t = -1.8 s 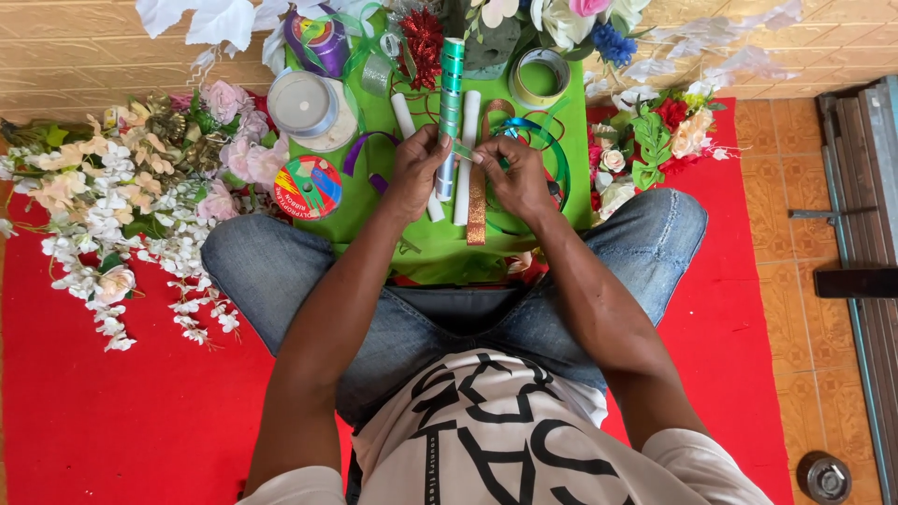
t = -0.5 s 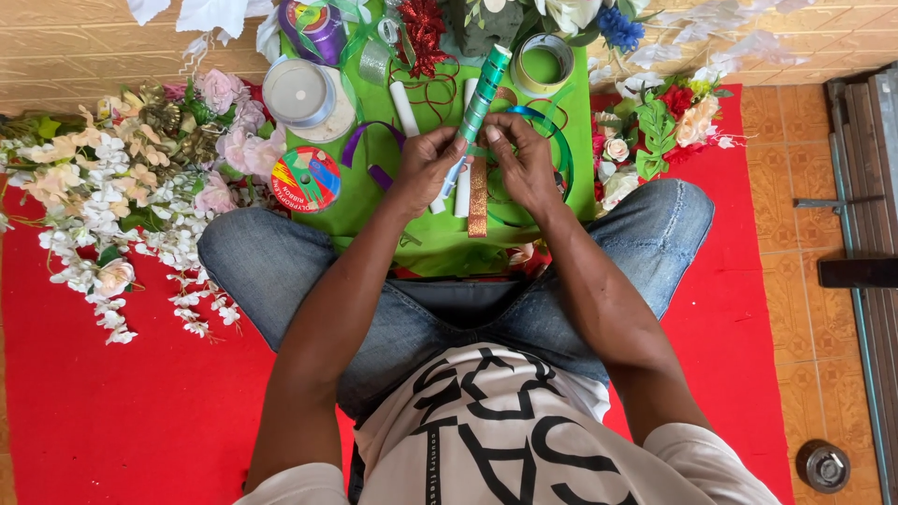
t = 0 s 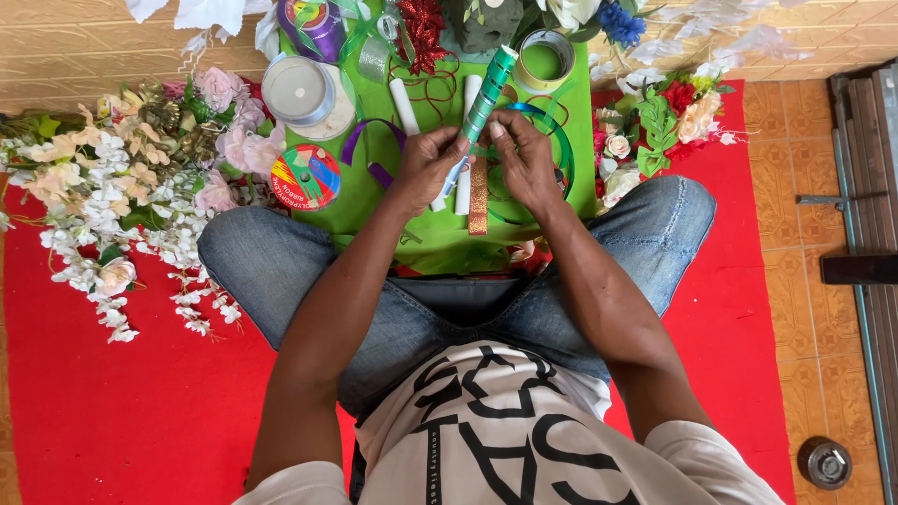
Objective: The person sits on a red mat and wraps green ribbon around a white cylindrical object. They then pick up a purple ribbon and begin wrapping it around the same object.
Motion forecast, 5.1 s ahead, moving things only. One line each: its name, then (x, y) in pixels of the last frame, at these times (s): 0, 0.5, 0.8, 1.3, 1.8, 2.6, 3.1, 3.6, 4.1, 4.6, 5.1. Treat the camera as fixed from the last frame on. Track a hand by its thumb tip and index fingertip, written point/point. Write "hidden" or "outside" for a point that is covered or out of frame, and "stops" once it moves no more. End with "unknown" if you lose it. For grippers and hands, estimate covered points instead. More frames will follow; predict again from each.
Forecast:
white tube wrapped in shiny green ribbon: (477, 116) (483, 125) (485, 124) (484, 126) (488, 136) (496, 133) (494, 128) (458, 107) (455, 109) stops
sheer green ribbon: (481, 149) (486, 147) (486, 148) (486, 150) (491, 164) (492, 164) (492, 162) (466, 141) stops
left hand: (471, 136)/(478, 133) (476, 145)/(483, 142) (475, 145)/(483, 142) (476, 146)/(484, 144) (480, 155)/(490, 155) (482, 150)/(490, 143) (486, 152)/(493, 145) (456, 128)/(464, 120) (440, 122)/(455, 130) (446, 124)/(458, 123) (447, 127)/(455, 120)
right hand: (495, 125)/(482, 124) (494, 127)/(481, 130) (493, 127)/(481, 132) (493, 126)/(481, 135) (493, 126)/(487, 138) (489, 131)/(495, 133) (489, 129)/(491, 132) (475, 141)/(476, 136) (474, 146)/(475, 148) stops

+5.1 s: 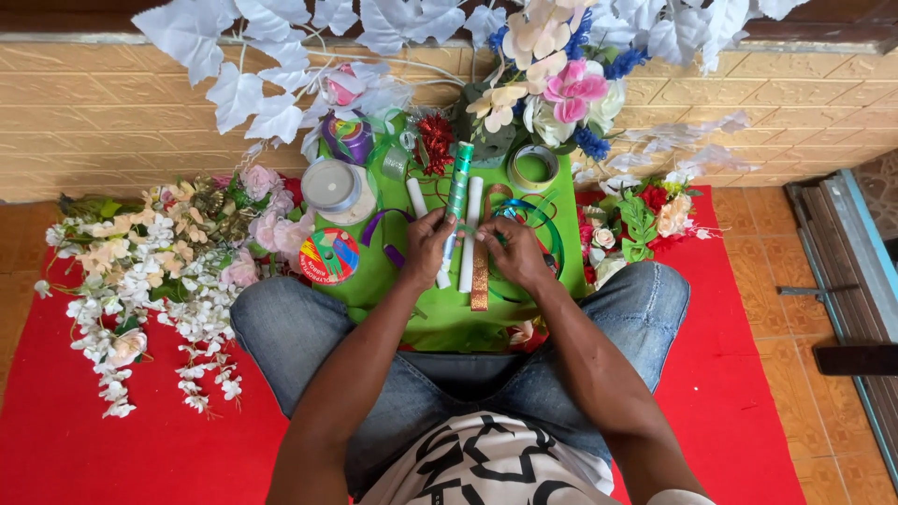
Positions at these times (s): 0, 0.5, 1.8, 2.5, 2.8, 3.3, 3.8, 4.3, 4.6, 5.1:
right hand: (480, 234)/(477, 234) (482, 233)/(480, 233) (464, 245)/(468, 238) (467, 240)/(472, 231) stops

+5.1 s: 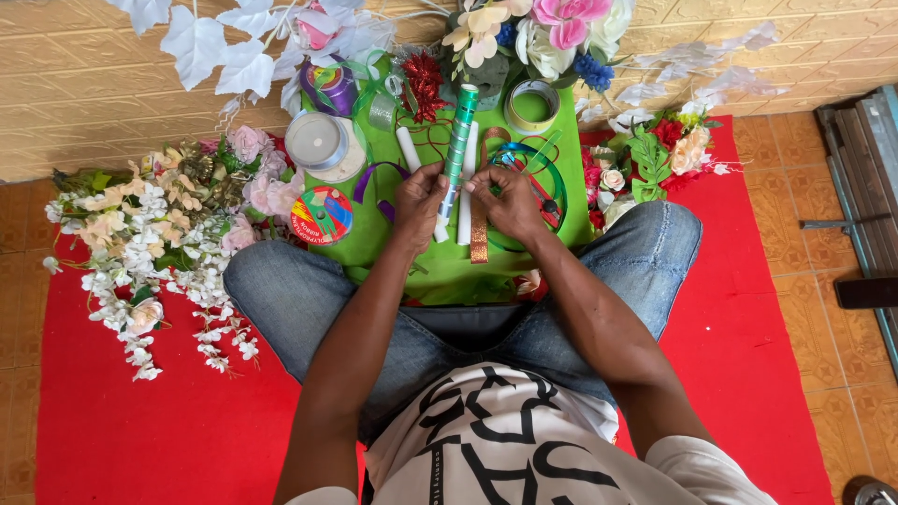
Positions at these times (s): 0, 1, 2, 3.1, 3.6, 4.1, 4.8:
white tube wrapped in shiny green ribbon: (456, 154) (479, 171) (483, 173) (457, 152) (465, 161) (485, 174) (416, 129)
sheer green ribbon: (464, 184) (482, 196) (485, 199) (469, 185) (476, 191) (493, 206) (462, 173)
left hand: (448, 176)/(450, 164) (469, 188)/(470, 179) (477, 194)/(479, 181) (456, 181)/(454, 167) (459, 185)/(463, 174) (477, 197)/(485, 189) (417, 164)/(423, 152)
right hand: (466, 185)/(468, 189) (481, 171)/(482, 157) (484, 168)/(483, 158) (474, 178)/(477, 183) (476, 177)/(480, 163) (482, 170)/(482, 153) (501, 158)/(484, 173)

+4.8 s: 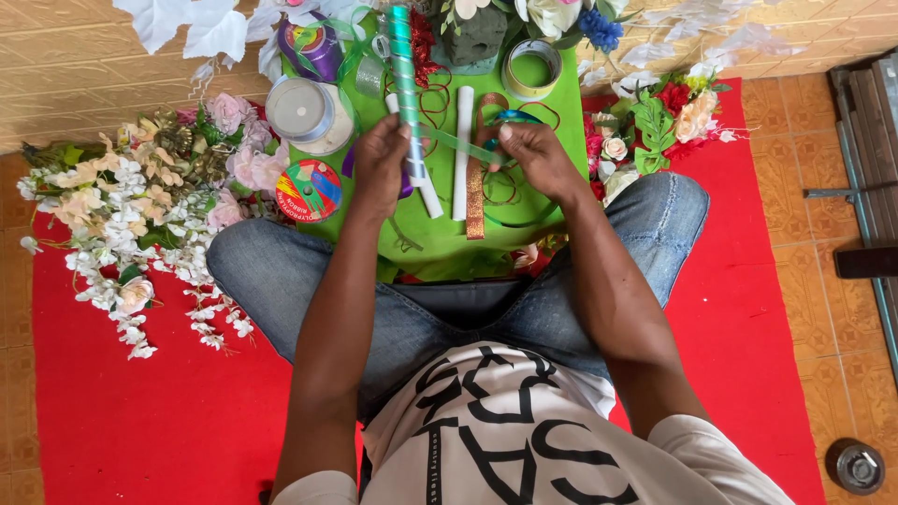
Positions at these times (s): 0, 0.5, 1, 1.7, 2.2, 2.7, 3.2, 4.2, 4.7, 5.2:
white tube wrapped in shiny green ribbon: (407, 95) (387, 92) (407, 106) (410, 111) (408, 113) (403, 115) (390, 116) (409, 116) (410, 117) (409, 123)
sheer green ribbon: (457, 144) (458, 122) (450, 133) (451, 136) (449, 135) (446, 133) (442, 125) (471, 127) (477, 124) (483, 118)
left hand: (409, 134)/(415, 121) (398, 126)/(400, 112) (427, 139)/(431, 129) (433, 142)/(433, 132) (434, 144)/(426, 129) (428, 139)/(421, 123) (412, 132)/(404, 117) (437, 146)/(430, 120) (451, 152)/(433, 118) (445, 154)/(427, 118)
right hand: (499, 127)/(481, 144) (510, 118)/(519, 94) (450, 170)/(462, 120) (454, 169)/(459, 121) (451, 173)/(455, 127) (450, 172)/(458, 128) (452, 175)/(464, 120) (449, 168)/(446, 133) (457, 163)/(450, 138) (458, 161)/(450, 140)

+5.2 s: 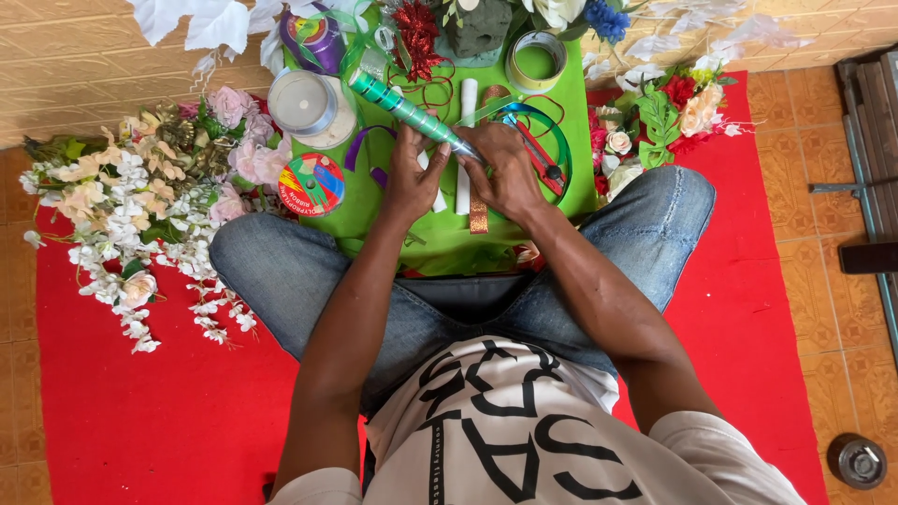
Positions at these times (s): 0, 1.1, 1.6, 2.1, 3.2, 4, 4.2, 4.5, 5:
white tube wrapped in shiny green ribbon: (411, 115) (403, 127) (408, 121) (410, 115) (409, 113) (427, 121) (427, 122) (428, 122) (465, 144)
sheer green ribbon: (487, 109) (491, 110) (490, 108) (490, 110) (478, 114) (455, 162) (454, 165) (454, 166) (478, 188)
left hand: (448, 147)/(430, 109) (452, 142)/(434, 119) (452, 146)/(426, 109) (450, 143)/(412, 113) (442, 141)/(405, 102) (440, 159)/(437, 114) (436, 157)/(433, 114) (436, 157)/(434, 116) (464, 180)/(466, 144)
right hand: (461, 153)/(453, 132) (453, 158)/(454, 133) (457, 156)/(456, 137) (457, 157)/(457, 136) (448, 165)/(453, 134) (462, 157)/(451, 147) (462, 162)/(462, 166) (461, 160)/(464, 169) (483, 138)/(475, 118)

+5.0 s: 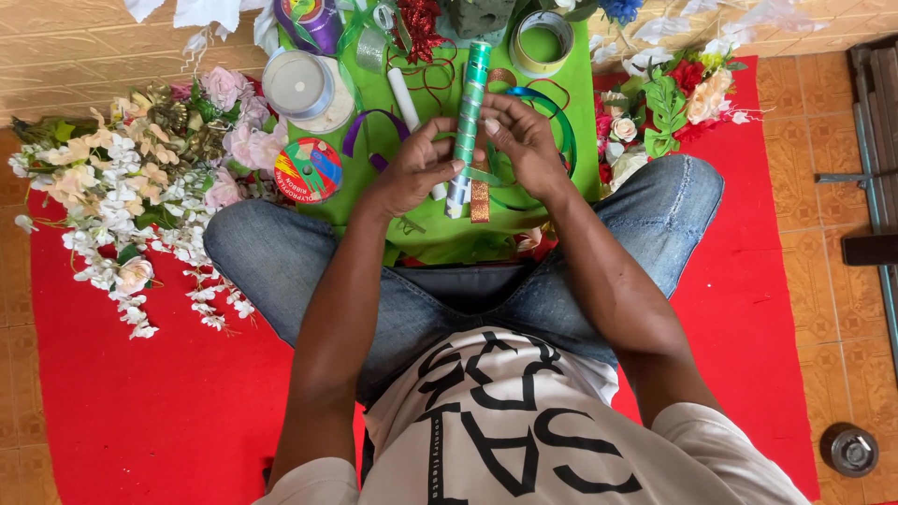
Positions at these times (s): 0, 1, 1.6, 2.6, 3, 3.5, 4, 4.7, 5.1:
white tube wrapped in shiny green ribbon: (467, 129) (484, 133) (484, 131) (467, 118) (394, 84) (375, 78) (331, 75) (296, 65) (363, 79)
sheer green ribbon: (480, 175) (496, 180) (497, 179) (487, 170) (450, 133) (465, 106) (459, 111) (370, 97) hidden
copper glitter ribbon strip: (480, 192) (480, 192) (480, 192) (480, 192) (480, 192) (480, 192) (502, 168) (513, 140) (501, 171)
left hand: (465, 167)/(468, 130) (481, 174)/(491, 144) (486, 175)/(492, 145) (475, 173)/(481, 147) (424, 131)/(420, 91) (409, 116)/(398, 79) (374, 95)/(352, 68) (349, 89)/(325, 57) (403, 114)/(387, 74)
right hand: (486, 123)/(477, 103) (479, 128)/(486, 105) (479, 129)/(487, 106) (481, 123)/(483, 98) (483, 141)/(475, 131) (516, 92)/(511, 85) (493, 133)/(511, 102) (522, 107)/(540, 83) (498, 111)/(497, 94)

